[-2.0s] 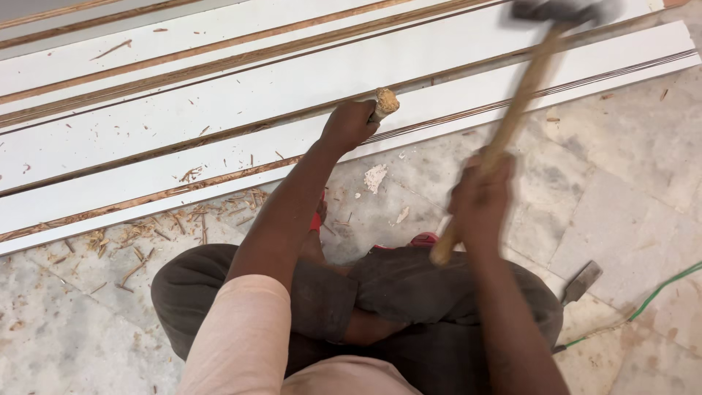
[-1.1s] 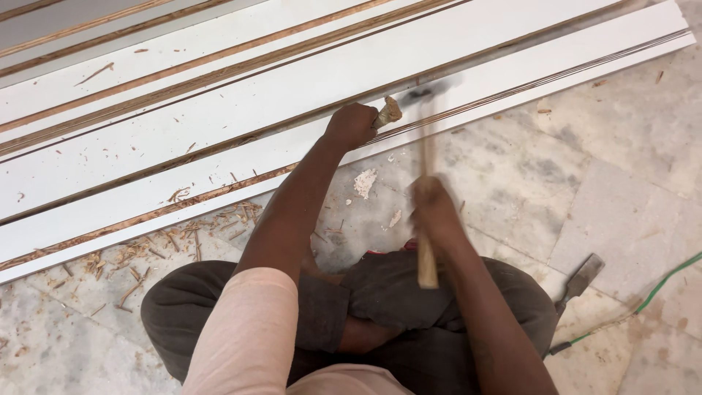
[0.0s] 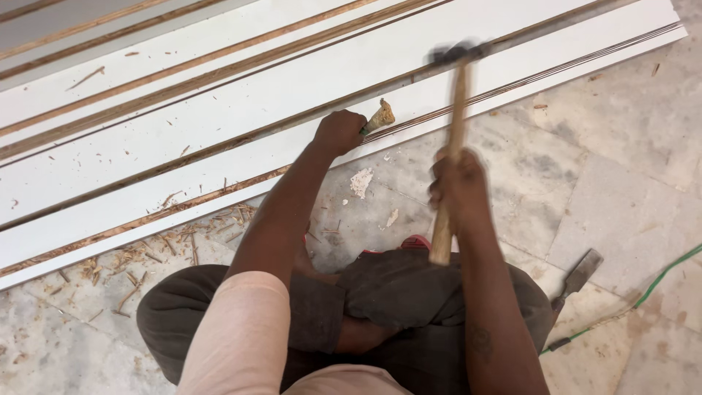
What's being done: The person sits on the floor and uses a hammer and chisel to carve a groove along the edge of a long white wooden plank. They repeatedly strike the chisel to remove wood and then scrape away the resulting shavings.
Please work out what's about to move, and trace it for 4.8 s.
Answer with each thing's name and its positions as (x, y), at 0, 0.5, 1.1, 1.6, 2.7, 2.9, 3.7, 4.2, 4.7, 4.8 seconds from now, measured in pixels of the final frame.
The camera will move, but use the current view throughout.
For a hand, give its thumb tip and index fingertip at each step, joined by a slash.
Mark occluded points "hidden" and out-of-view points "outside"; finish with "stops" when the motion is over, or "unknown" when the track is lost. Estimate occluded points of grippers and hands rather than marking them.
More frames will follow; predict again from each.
ball-peen hammer with wooden handle: (454, 145) (476, 137) (442, 156) (438, 154) (482, 125) (474, 129) (463, 134) (459, 137) (421, 155) (401, 167)
green chisel with frayed wooden end: (364, 129) (362, 136) (327, 124) (348, 124) (348, 122) (343, 122) (343, 130) (340, 126) (346, 122) (345, 121)
left hand: (360, 135)/(358, 134) (355, 142)/(355, 139) (330, 135)/(330, 116) (352, 130)/(350, 117) (351, 130)/(350, 115) (349, 131)/(345, 115) (348, 135)/(343, 126) (349, 133)/(343, 121) (349, 129)/(346, 114) (350, 126)/(347, 111)
right hand: (444, 162)/(441, 161) (445, 162)/(448, 160) (426, 169)/(428, 161) (422, 167)/(424, 160) (454, 161)/(459, 150) (450, 161)/(455, 148) (440, 164)/(445, 151) (439, 165)/(444, 151) (408, 179)/(416, 169) (394, 187)/(401, 176)

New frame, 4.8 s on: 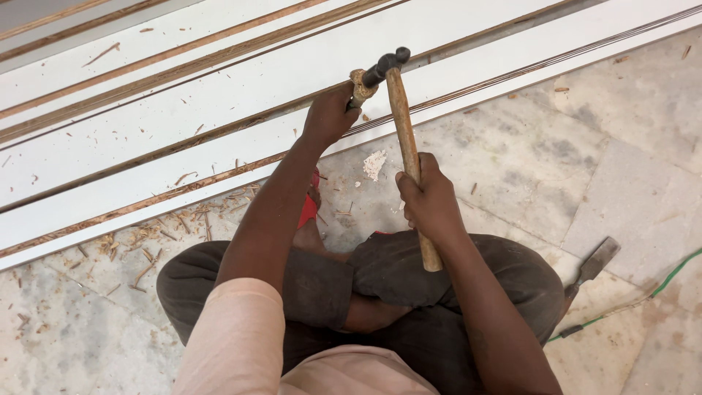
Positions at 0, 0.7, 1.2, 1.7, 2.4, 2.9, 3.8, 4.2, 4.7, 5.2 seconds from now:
ball-peen hammer with wooden handle: (409, 154) (441, 136) (450, 191) (421, 206) (444, 196) (421, 198) (498, 172) (486, 150) (453, 150) (480, 137)
green chisel with frayed wooden end: (353, 104) (355, 109) (379, 124) (378, 131) (377, 129) (374, 126) (360, 112) (362, 119) (361, 122) (348, 121)
left hand: (358, 110)/(355, 94) (361, 118)/(357, 101) (377, 135)/(379, 124) (376, 139)/(382, 130) (374, 140)/(378, 131) (373, 135)/(374, 127) (357, 123)/(356, 114) (360, 127)/(360, 117) (357, 130)/(358, 120) (347, 129)/(345, 120)
right hand: (401, 175)/(409, 163) (425, 161)/(432, 148) (426, 203)/(432, 198) (406, 213)/(408, 210) (422, 204)/(426, 203) (404, 205)/(408, 205) (472, 183)/(474, 175) (463, 170)/(466, 158) (435, 169)/(439, 165) (453, 160)/(456, 154)

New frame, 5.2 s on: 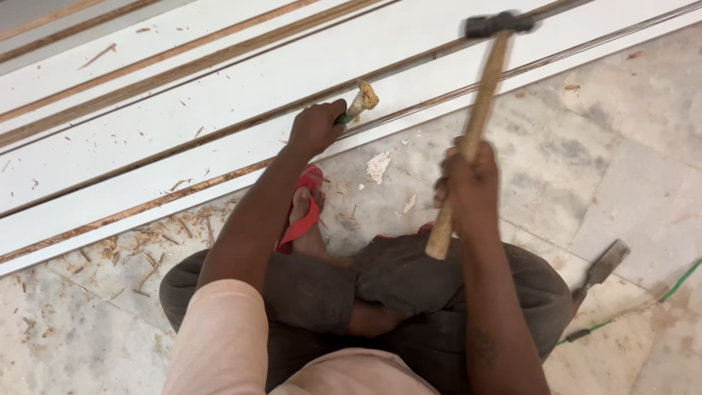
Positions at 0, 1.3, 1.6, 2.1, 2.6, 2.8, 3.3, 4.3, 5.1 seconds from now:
ball-peen hammer with wooden handle: (475, 132) (526, 105) (410, 173) (432, 188) (389, 226) (392, 228) (389, 235) (378, 244) (374, 240)
green chisel with frayed wooden end: (343, 117) (349, 116) (340, 123) (308, 114) (244, 121) (242, 127) (234, 142) (260, 161) (301, 149)
left hand: (343, 126)/(340, 117) (349, 125)/(345, 115) (341, 130)/(341, 121) (315, 124)/(309, 106) (246, 121)/(251, 101) (223, 117)/(246, 97) (202, 123)/(245, 114) (250, 160)/(282, 151) (310, 150)/(310, 131)
right hand: (448, 156)/(451, 149) (486, 147)/(491, 136) (396, 184)/(400, 183) (418, 186)/(418, 188) (375, 226)/(383, 229) (378, 230)/(384, 232) (374, 238)/(385, 239) (365, 248)/(384, 249) (362, 247)/(386, 243)

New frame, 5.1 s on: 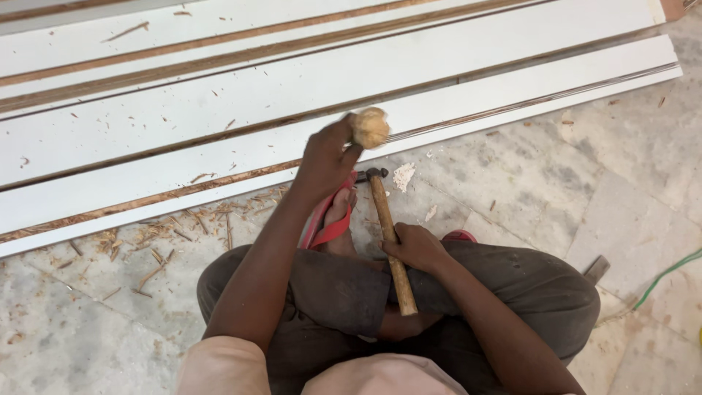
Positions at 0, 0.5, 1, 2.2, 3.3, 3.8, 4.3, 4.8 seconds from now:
ball-peen hammer with wooden handle: (391, 239) (384, 234) (384, 235) (389, 235) (554, 137) (532, 157) (511, 157) (499, 161)
green chisel with frayed wooden end: (355, 140) (372, 119) (381, 117) (384, 114) (395, 113) stops
left hand: (365, 143)/(368, 124) (396, 122)/(392, 101) (405, 122)/(399, 96) (408, 120)/(400, 103) (414, 124)/(400, 114) (417, 119)/(404, 109) (415, 124)/(400, 114) (412, 125)/(396, 115)
right hand: (381, 245)/(400, 243) (378, 242)/(394, 237) (377, 245)/(395, 240) (384, 241)/(397, 238) (530, 176)/(534, 163) (510, 186)/(513, 174) (494, 191)/(496, 178) (484, 193)/(485, 180)

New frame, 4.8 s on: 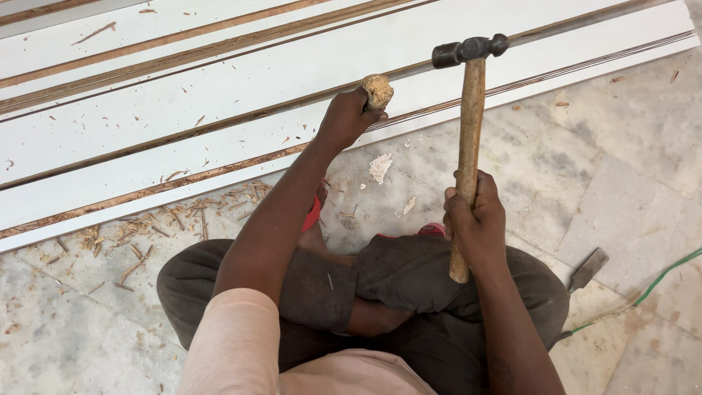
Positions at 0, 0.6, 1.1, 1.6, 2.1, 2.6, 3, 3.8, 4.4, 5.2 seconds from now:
ball-peen hammer with wooden handle: (468, 156) (429, 174) (431, 168) (450, 163) (463, 152) (490, 130) (502, 127) (447, 154) (517, 126) (453, 145)
green chisel with frayed wooden end: (367, 105) (372, 109) (371, 108) (381, 104) (391, 101) (390, 101) (390, 105) (362, 108) (380, 98) (379, 101)
left hand: (387, 116)/(371, 107) (387, 118)/(375, 109) (382, 117)/(371, 108) (388, 117)/(380, 101) (389, 114)/(387, 104) (391, 113)/(387, 102) (388, 117)/(386, 108) (360, 114)/(361, 109) (384, 108)/(379, 98) (381, 113)/(377, 101)
right hand: (451, 191)/(455, 176) (424, 203)/(435, 185) (422, 195)/(435, 185) (436, 185)/(439, 182) (449, 170)/(450, 166) (462, 160)/(466, 157) (472, 156)/(476, 154) (436, 173)/(436, 174) (488, 154)/(492, 145) (441, 166)/(442, 160)

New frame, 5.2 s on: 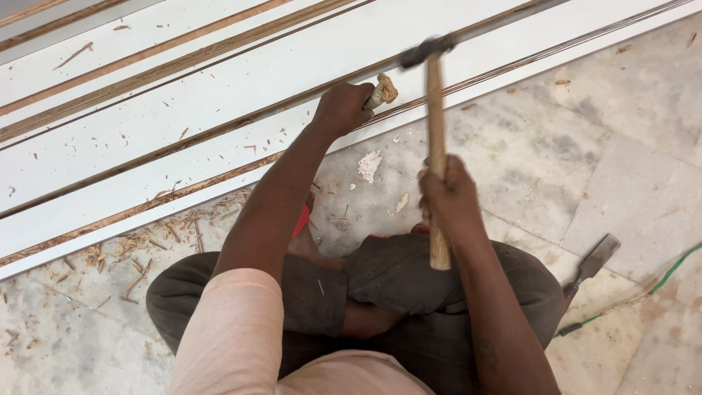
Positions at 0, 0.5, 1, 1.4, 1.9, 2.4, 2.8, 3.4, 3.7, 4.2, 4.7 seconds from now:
ball-peen hammer with wooden handle: (437, 148) (450, 140) (477, 131) (427, 159) (445, 151) (402, 168) (402, 177) (442, 158) (446, 151) (408, 170) (417, 177)
green chisel with frayed wooden end: (367, 103) (364, 111) (360, 113) (328, 118) (350, 111) (353, 113) (344, 112) (341, 104) (356, 106) stops
left hand: (371, 116)/(366, 103) (365, 121)/(363, 112) (360, 125)/(357, 116) (336, 129)/(328, 119) (357, 121)/(347, 109) (357, 123)/(353, 110) (340, 124)/(340, 116) (350, 117)/(340, 105) (364, 117)/(354, 105) (364, 123)/(361, 106) (364, 124)/(359, 108)
right hand: (424, 171)/(427, 164) (430, 169)/(435, 166) (438, 168)/(443, 162) (412, 181)/(415, 177) (429, 175)/(432, 165) (402, 186)/(409, 178) (400, 188)/(405, 188) (424, 175)/(425, 171) (428, 170)/(430, 165) (404, 189)/(410, 183) (408, 187)/(412, 186)

